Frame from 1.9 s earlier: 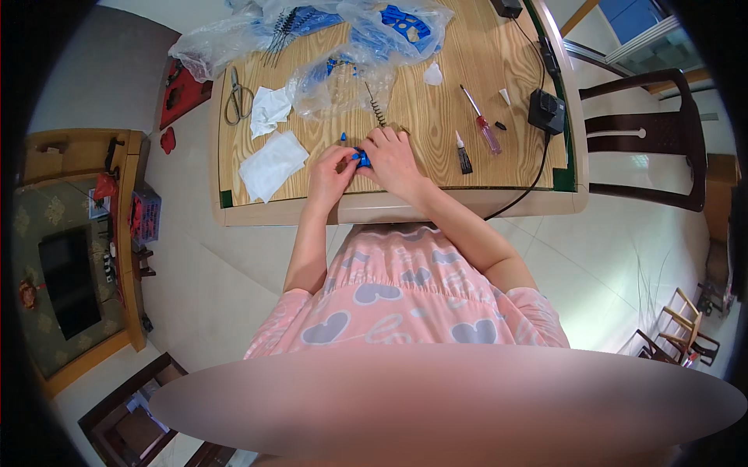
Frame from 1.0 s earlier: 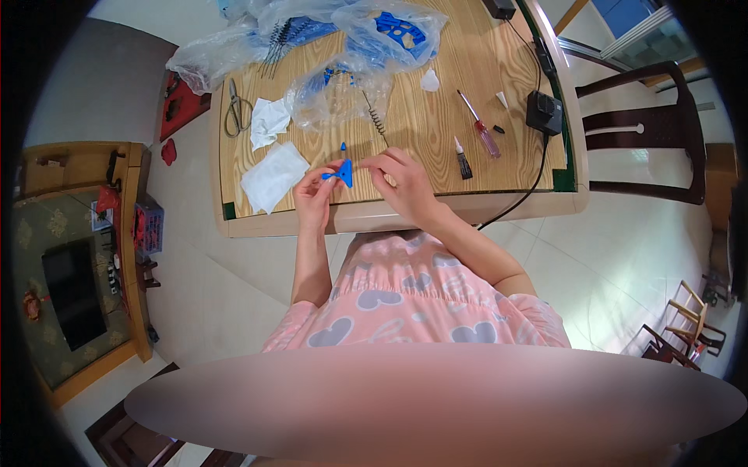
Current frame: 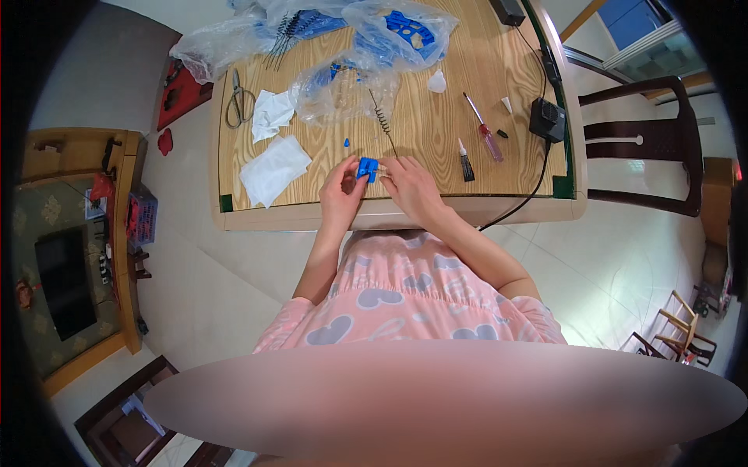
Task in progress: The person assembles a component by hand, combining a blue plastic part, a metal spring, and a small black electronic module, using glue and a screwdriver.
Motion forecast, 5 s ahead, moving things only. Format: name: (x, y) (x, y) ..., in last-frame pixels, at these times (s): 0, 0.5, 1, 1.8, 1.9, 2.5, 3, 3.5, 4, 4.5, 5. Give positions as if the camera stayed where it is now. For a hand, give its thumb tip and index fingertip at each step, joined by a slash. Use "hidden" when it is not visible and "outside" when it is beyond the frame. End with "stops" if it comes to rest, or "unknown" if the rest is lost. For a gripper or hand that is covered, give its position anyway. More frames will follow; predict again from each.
red-handled screwdriver: (484, 130) (484, 130) (484, 130) (484, 130) (484, 130) (484, 130) (484, 130) (484, 130) (484, 130) (477, 133) (428, 188)
left hand: (362, 176)/(356, 160) (370, 182)/(364, 165) (376, 185)/(369, 161) (374, 177)/(373, 167) (374, 176)/(373, 167) (374, 177)/(374, 167) (370, 179)/(362, 156) (368, 168)/(364, 153) (374, 140)/(375, 137) (360, 168)/(359, 164) (366, 170)/(364, 165)
right hand: (385, 181)/(383, 166) (387, 191)/(386, 171) (394, 172)/(389, 164) (391, 178)/(391, 171) (390, 178)/(391, 171) (389, 176)/(391, 173) (377, 175)/(378, 170) (395, 172)/(399, 165) (476, 153)/(477, 145) (481, 152)/(482, 143) (439, 200)/(434, 188)

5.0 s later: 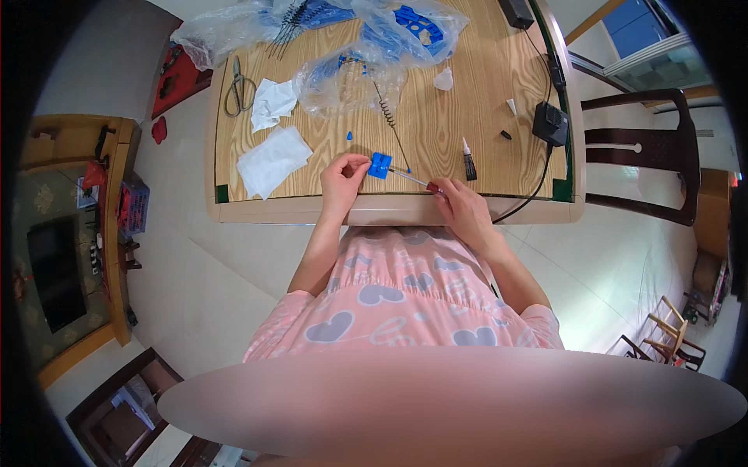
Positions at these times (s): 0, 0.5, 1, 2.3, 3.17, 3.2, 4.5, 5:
blue plastic bracket: (380, 165) (379, 165) (379, 165) (378, 163) (370, 159) (370, 159) (363, 157) (363, 157)
red-handled screwdriver: (430, 186) (430, 187) (432, 185) (424, 188) (413, 190) (413, 190) (410, 186) (408, 186)
right hand: (440, 197)/(436, 186) (439, 197)/(435, 186) (440, 195)/(435, 184) (431, 199)/(432, 186) (421, 202)/(427, 192) stops

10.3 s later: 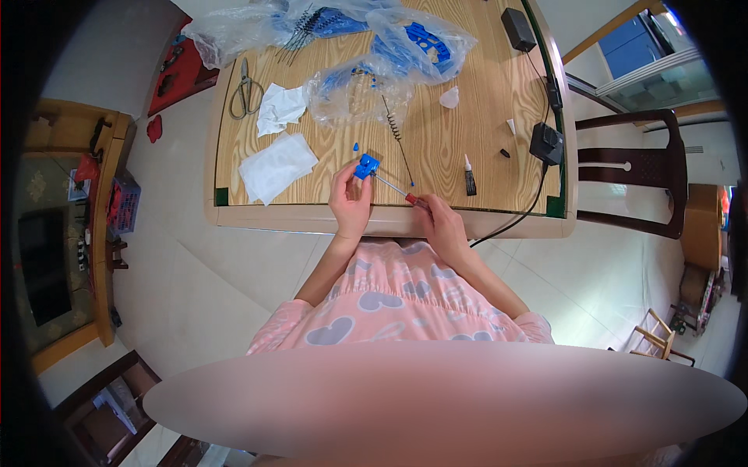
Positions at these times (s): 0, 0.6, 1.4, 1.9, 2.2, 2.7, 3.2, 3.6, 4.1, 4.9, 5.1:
blue plastic bracket: (367, 166) (367, 165) (368, 167) (371, 169) (345, 158) (374, 162) (378, 168) stops
red-handled screwdriver: (410, 197) (409, 200) (410, 199) (417, 198) (456, 155) (441, 143) stops
metal rod with coil spring: (396, 135) (396, 135) (396, 135) (396, 135) (396, 135) (396, 135) (396, 135) (395, 137) (401, 166) stops
small blue conical cap: (355, 147) (355, 147) (355, 147) (355, 147) (355, 147) (355, 147) (355, 147) (350, 147) (344, 148) (366, 131) (372, 127)
left hand: (367, 178)/(357, 163) (367, 179)/(357, 163) (367, 179)/(360, 165) (370, 179)/(364, 168) (355, 165)/(341, 150) (387, 167)/(377, 150) (384, 173)/(377, 161) (357, 143)/(353, 132) (345, 152)/(348, 130) (352, 151)/(364, 131) (358, 150)/(376, 130)
right hand: (417, 211)/(421, 197) (415, 213)/(416, 199) (417, 205)/(409, 192) (426, 203)/(418, 191) (457, 181)/(457, 155) (439, 170)/(440, 145) (424, 166)/(424, 158) (403, 150)/(410, 145) (410, 170)/(411, 164) stops

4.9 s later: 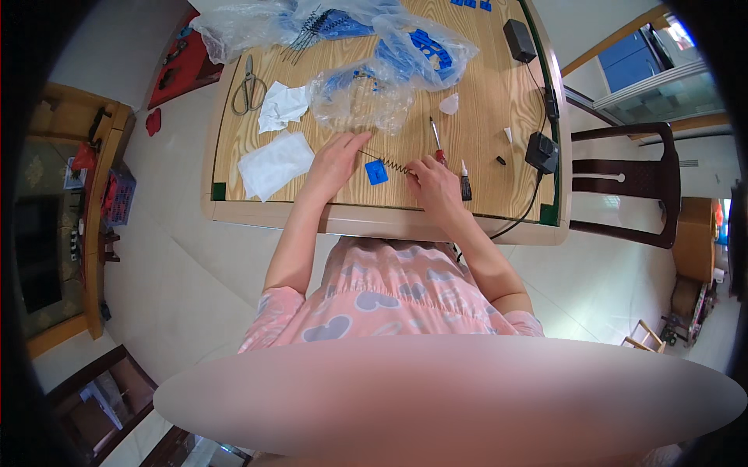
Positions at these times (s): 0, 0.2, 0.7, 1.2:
metal rod with coil spring: (402, 169) (401, 171) (400, 146) (402, 148)
small blue conical cap: (366, 133) (372, 129) (388, 120) (386, 120)
left hand: (351, 152)/(365, 132) (357, 151)/(376, 132) (369, 172)/(365, 154) (370, 165)/(369, 156)
right hand: (410, 176)/(412, 170) (409, 176)/(411, 170) (404, 160)/(410, 147) (465, 141)/(472, 132)

